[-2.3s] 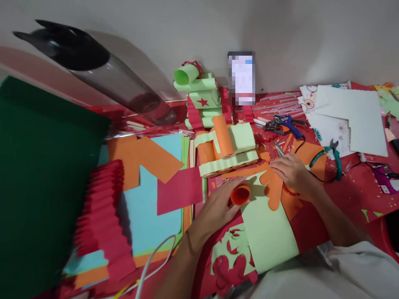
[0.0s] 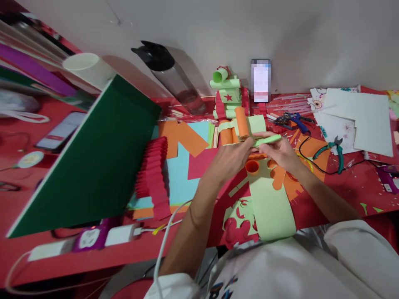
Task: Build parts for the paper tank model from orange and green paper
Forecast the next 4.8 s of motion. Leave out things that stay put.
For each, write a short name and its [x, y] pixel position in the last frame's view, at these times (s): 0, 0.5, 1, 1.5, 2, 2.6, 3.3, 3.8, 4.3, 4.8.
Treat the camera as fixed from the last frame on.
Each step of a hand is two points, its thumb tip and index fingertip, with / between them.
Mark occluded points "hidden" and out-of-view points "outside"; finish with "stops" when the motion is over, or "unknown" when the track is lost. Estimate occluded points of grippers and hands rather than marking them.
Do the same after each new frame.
light green pen: [267, 140] [276, 156] [270, 166] [269, 167] [268, 168] [269, 168] [269, 169] [271, 169] [269, 170] [268, 172]
left hand: [250, 149]/[251, 144] [239, 163]/[249, 154] [250, 177]/[253, 168] [251, 175]/[251, 160] [251, 175]/[251, 165] stops
right hand: [256, 147]/[251, 139] [266, 156]/[269, 157] [263, 166]/[260, 164] [261, 169]/[259, 165] [263, 170]/[261, 168] [265, 172]/[263, 169] [265, 173]/[263, 170] [266, 172]/[264, 170] [265, 174]/[264, 173] [264, 174]/[262, 174]

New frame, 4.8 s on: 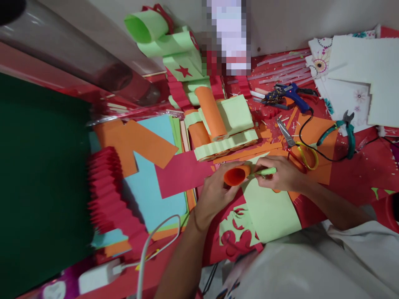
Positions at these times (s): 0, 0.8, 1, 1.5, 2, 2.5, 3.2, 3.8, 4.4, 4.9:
long orange paper tube: [238, 174] [237, 174] [238, 173] [239, 173] [239, 173] [238, 175] [212, 164] [214, 166] [207, 168] [207, 168]
light green pen: [265, 172] [272, 165] [271, 167] [268, 170] [267, 172] [266, 173] [271, 165] [264, 165] stops
left hand: [244, 178]/[243, 167] [246, 179]/[243, 164] [243, 179]/[244, 166] [242, 178]/[242, 164] [242, 179]/[243, 163] [242, 179]/[244, 165] [227, 174]/[218, 172] [201, 180]/[201, 166] [231, 188]/[236, 185] [234, 186]/[241, 182]
right hand: [260, 176]/[258, 176] [264, 171]/[263, 170] [265, 172]/[262, 172] [262, 174]/[260, 175] [260, 176]/[260, 177] [259, 178]/[257, 177] [262, 170]/[264, 171] [257, 170]/[257, 168] [257, 168]/[256, 166] [256, 169]/[254, 166]

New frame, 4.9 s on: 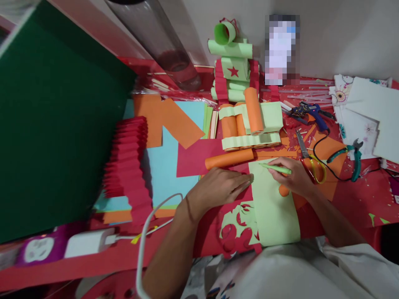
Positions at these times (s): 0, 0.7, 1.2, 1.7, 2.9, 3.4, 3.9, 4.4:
light green pen: [277, 169] [275, 169] [270, 172] [272, 171] [279, 173] [275, 174] [273, 170] [293, 160]
left hand: [247, 183]/[251, 180] [248, 181]/[249, 182] [248, 182]/[249, 181] [248, 181]/[247, 182] [248, 183]/[245, 186] [247, 182]/[246, 185] [248, 183]/[245, 186] [238, 176]/[251, 166]
right hand: [271, 171]/[269, 168] [269, 171]/[267, 169] [265, 175]/[262, 171] [266, 174]/[262, 171] [271, 176]/[270, 176] [269, 177]/[266, 176] [266, 173]/[262, 171] [285, 161]/[287, 158]

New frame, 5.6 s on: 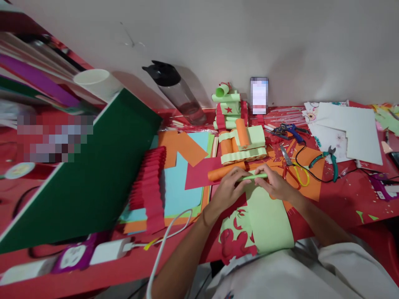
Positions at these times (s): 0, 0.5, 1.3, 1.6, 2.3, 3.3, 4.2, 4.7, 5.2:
light green pen: [255, 177] [239, 181] [236, 197] stops
light green paper sheet with scalloped edge: [269, 214] [269, 214] [269, 214] [269, 214] [266, 210] [289, 138] [271, 119] [270, 113] [274, 120]
scissors with red and yellow handles: [293, 168] [293, 168] [293, 168] [293, 168] hidden [292, 177] [277, 168] [280, 160] [282, 155]
left hand: [250, 180]/[251, 180] [232, 184]/[232, 183] [249, 156]/[250, 155] [248, 157]/[248, 155] [251, 167]/[252, 166] [272, 132]/[264, 131] [254, 113]/[247, 118] [264, 121]/[253, 123] [273, 127]/[266, 129]
right hand: [254, 181]/[253, 176] [262, 183]/[262, 169] [265, 176]/[267, 174] [259, 178]/[261, 169] [265, 166]/[267, 159] [291, 173]/[284, 162] [278, 184]/[268, 172] [271, 165]/[269, 159] [276, 158]/[271, 154]

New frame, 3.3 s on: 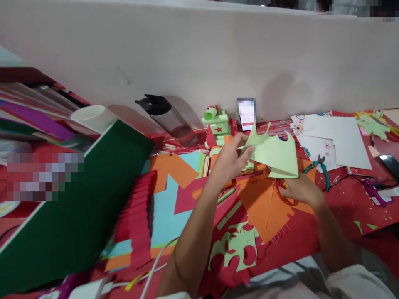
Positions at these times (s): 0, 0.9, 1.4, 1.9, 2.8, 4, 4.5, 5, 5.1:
light green paper sheet with scalloped edge: [273, 152] [252, 137] [252, 130] [258, 136] [256, 136] [257, 139] stops
scissors with red and yellow handles: [284, 189] [265, 183] [268, 174] [269, 170] stops
left hand: [255, 148]/[248, 148] [235, 133]/[230, 138] [246, 139]/[237, 142] [256, 143]/[251, 145] [258, 143]/[254, 140] [259, 146]/[254, 143] [260, 150]/[256, 145] [258, 145]/[256, 144] [258, 145]/[254, 146]
right hand: [283, 185]/[275, 174] [265, 200]/[257, 187] [259, 180]/[258, 174] [262, 173]/[259, 168] [258, 173]/[261, 168] [261, 172]/[262, 168] stops

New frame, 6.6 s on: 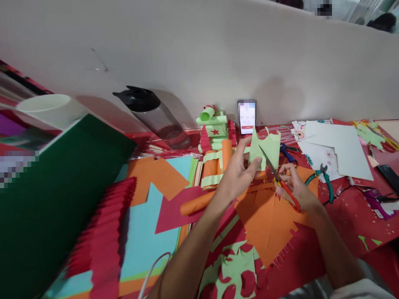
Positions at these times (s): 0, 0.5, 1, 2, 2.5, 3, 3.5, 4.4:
light green paper sheet with scalloped edge: [265, 150] [263, 150] [257, 149] [243, 159] [254, 148] [250, 148] [248, 145] [251, 148]
scissors with red and yellow handles: [279, 179] [276, 180] [271, 177] [276, 199] [260, 178] [253, 176] [252, 167] [257, 165]
left hand: [265, 157]/[258, 140] [261, 154]/[256, 134] [253, 153]/[250, 133] [235, 170]/[253, 158] [251, 154]/[248, 158] [237, 141]/[242, 143] [230, 140]/[226, 130] [233, 141]/[229, 124]
right hand: [272, 191]/[281, 177] [267, 192]/[277, 179] [262, 187]/[273, 178] [255, 219]/[259, 156] [239, 190]/[247, 147] [237, 190]/[243, 147] [241, 182]/[244, 142] [251, 176]/[244, 148]

